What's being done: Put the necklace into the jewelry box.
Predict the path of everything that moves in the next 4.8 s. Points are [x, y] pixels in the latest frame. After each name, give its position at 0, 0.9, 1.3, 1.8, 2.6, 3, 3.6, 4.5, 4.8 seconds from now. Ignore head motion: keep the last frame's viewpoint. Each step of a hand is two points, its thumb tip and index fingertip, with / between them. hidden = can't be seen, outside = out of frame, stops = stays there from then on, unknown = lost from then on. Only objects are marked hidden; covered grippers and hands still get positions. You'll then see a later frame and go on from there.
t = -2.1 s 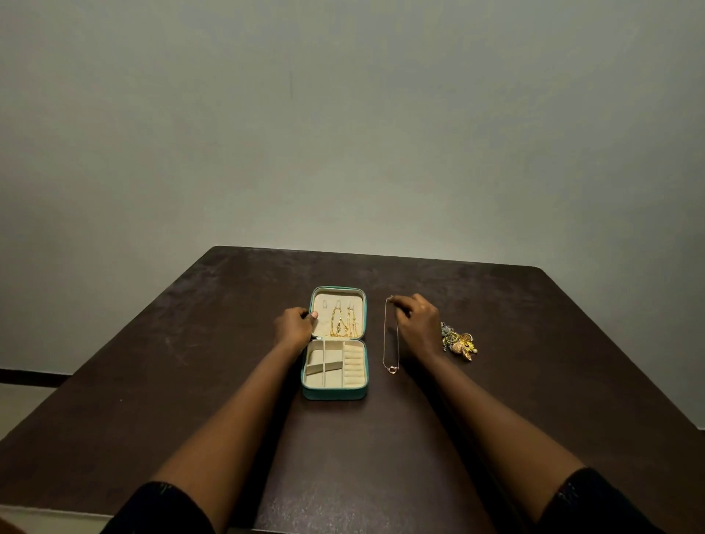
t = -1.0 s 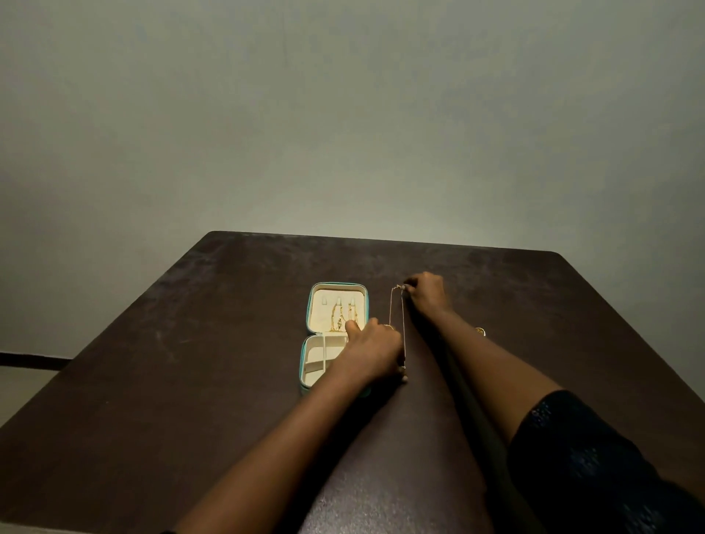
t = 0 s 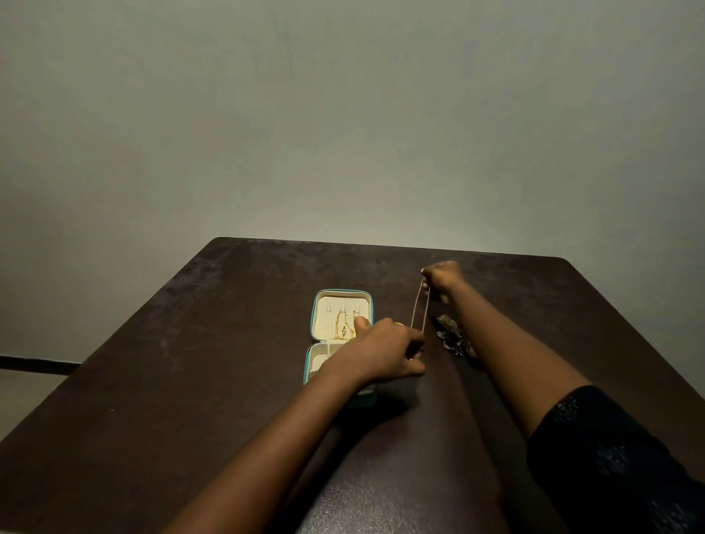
thin gold necklace with pendant: [420, 310] [381, 270] [380, 310] [373, 312] [369, 313] [362, 298] [367, 303] [331, 315] [333, 322]
left hand: [418, 355]/[413, 354] [322, 284]/[299, 274] [338, 272]/[329, 260] [365, 295]/[365, 281] [368, 286]/[378, 273] [352, 286]/[357, 298] [340, 288]/[356, 291] [323, 283]/[330, 293] [318, 304]/[322, 306]
right hand: [425, 277]/[424, 278] [436, 257]/[434, 253] [400, 273]/[397, 272] [380, 285]/[381, 287] [378, 300]/[362, 282] [380, 284]/[372, 279] [381, 311]/[378, 311] [344, 297]/[333, 291] [346, 306]/[338, 302]

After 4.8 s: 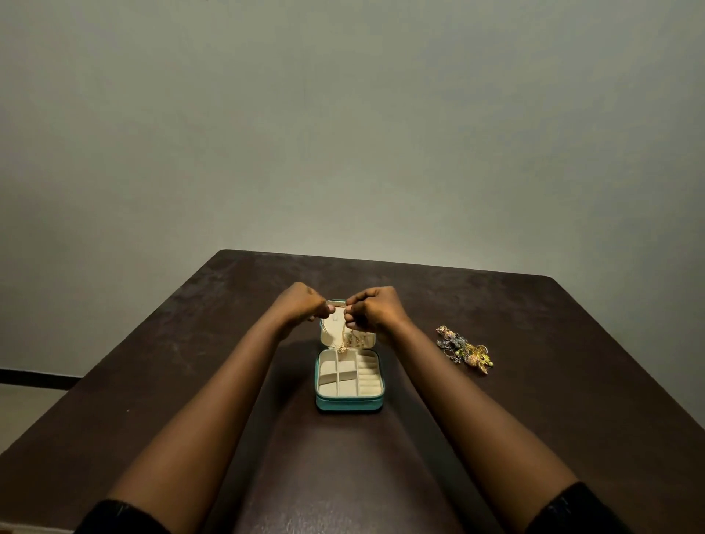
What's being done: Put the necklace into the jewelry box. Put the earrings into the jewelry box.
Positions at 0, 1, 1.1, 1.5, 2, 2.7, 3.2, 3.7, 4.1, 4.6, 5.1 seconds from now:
thin gold necklace with pendant: [342, 329] [337, 332] [337, 333] [337, 333] [335, 336] [337, 325] [372, 325] stops
teal jewelry box: [349, 355] [349, 355] [349, 355] [349, 355] [349, 355] [351, 348] [380, 352] [385, 345] stops
left hand: [328, 312]/[330, 314] [322, 301]/[326, 306] [319, 301]/[325, 308] [324, 307]/[330, 314] [330, 316]/[325, 319] [325, 304]/[339, 305] [353, 310]/[365, 306] [361, 313]/[362, 298] [360, 312]/[364, 303] stops
right hand: [353, 315]/[347, 310] [351, 310]/[340, 311] [354, 310]/[343, 312] [351, 313]/[348, 318] [352, 315]/[346, 317] [346, 309]/[343, 301] [403, 316]/[400, 305] [417, 330]/[410, 324] [488, 334]/[488, 328] [461, 365]/[454, 339] [471, 357]/[470, 349]

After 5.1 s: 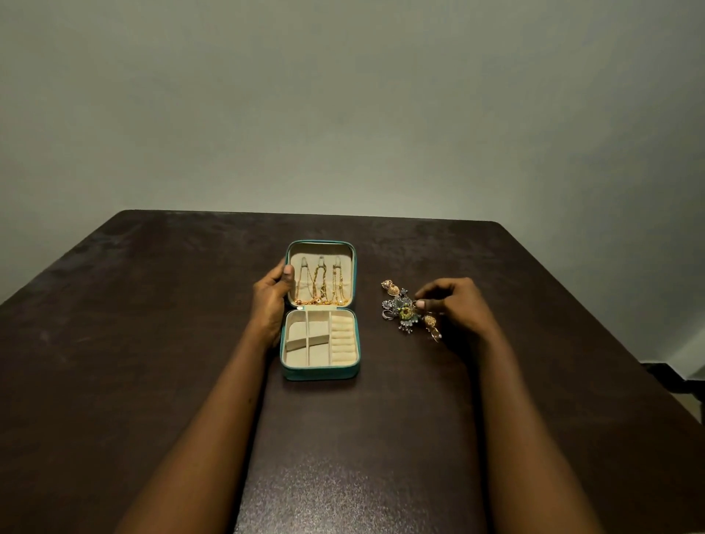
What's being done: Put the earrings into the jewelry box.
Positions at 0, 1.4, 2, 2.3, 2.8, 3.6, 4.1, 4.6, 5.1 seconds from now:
small gold earring: [422, 305] [352, 305] [343, 310] [345, 312] [345, 304] [352, 296] [338, 313] stops
right hand: [417, 309]/[415, 301] [348, 320]/[346, 304] [345, 323]/[340, 305] [340, 322]/[342, 300] [347, 311]/[345, 303] [363, 298]/[350, 291] [342, 312]/[340, 305] [344, 315]/[347, 301] [340, 304]/[341, 295]

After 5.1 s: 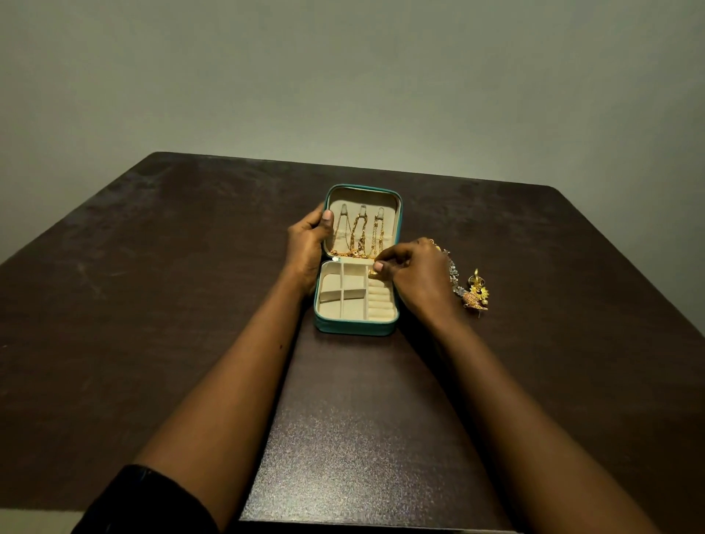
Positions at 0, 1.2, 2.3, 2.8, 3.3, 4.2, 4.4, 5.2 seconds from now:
small gold earring: hidden [477, 278] [453, 243] [402, 248] [383, 262] [378, 277] [374, 278] [374, 282]
right hand: [376, 259]/[377, 250] [479, 265]/[478, 265] [465, 250]/[459, 245] [410, 266]/[407, 253] [388, 276]/[380, 250] [378, 282]/[380, 268] stops

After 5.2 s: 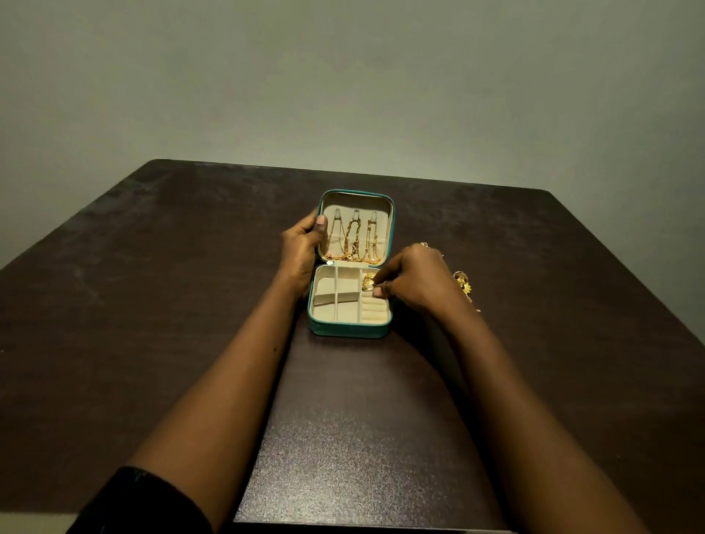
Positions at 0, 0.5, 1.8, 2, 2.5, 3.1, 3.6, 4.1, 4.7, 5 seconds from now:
small gold earring: hidden hidden hidden hidden hidden hidden [456, 268] [447, 256] [456, 263] [457, 249]
right hand: [370, 288]/[372, 274] [376, 277]/[370, 267] [378, 277]/[392, 260] [379, 277]/[393, 258] [394, 265]/[405, 250] [450, 274]/[458, 267] [454, 273]/[456, 260] [449, 267]/[448, 249] [464, 267]/[460, 253] [453, 254]/[459, 247]

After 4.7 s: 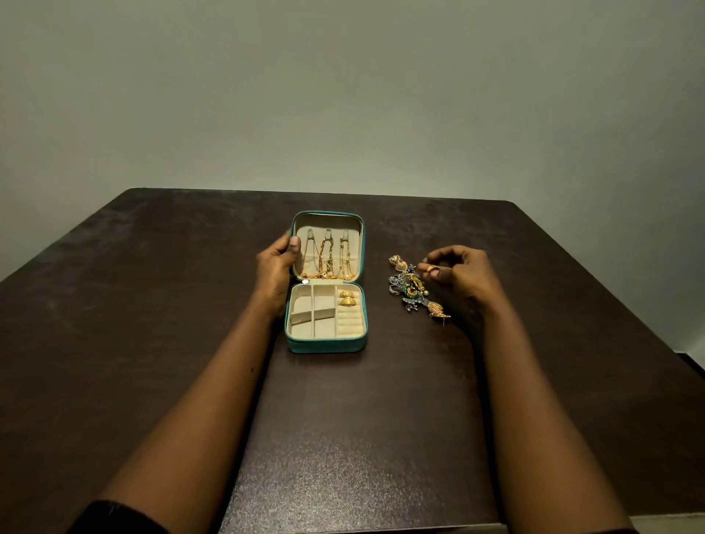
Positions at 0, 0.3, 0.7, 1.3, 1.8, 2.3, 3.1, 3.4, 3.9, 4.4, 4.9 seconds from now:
small gold earring: [425, 273] [425, 260] [394, 257] [349, 276] [348, 281] [345, 295] [345, 306] stops
right hand: [433, 277]/[428, 263] [422, 265]/[426, 257] [395, 260]/[395, 251] [355, 277]/[348, 262] [352, 283]/[348, 272] [351, 297]/[347, 289] [348, 316]/[352, 309] [354, 320]/[354, 311] [339, 312]/[338, 304] [351, 295]/[346, 303] [349, 300]/[347, 297]

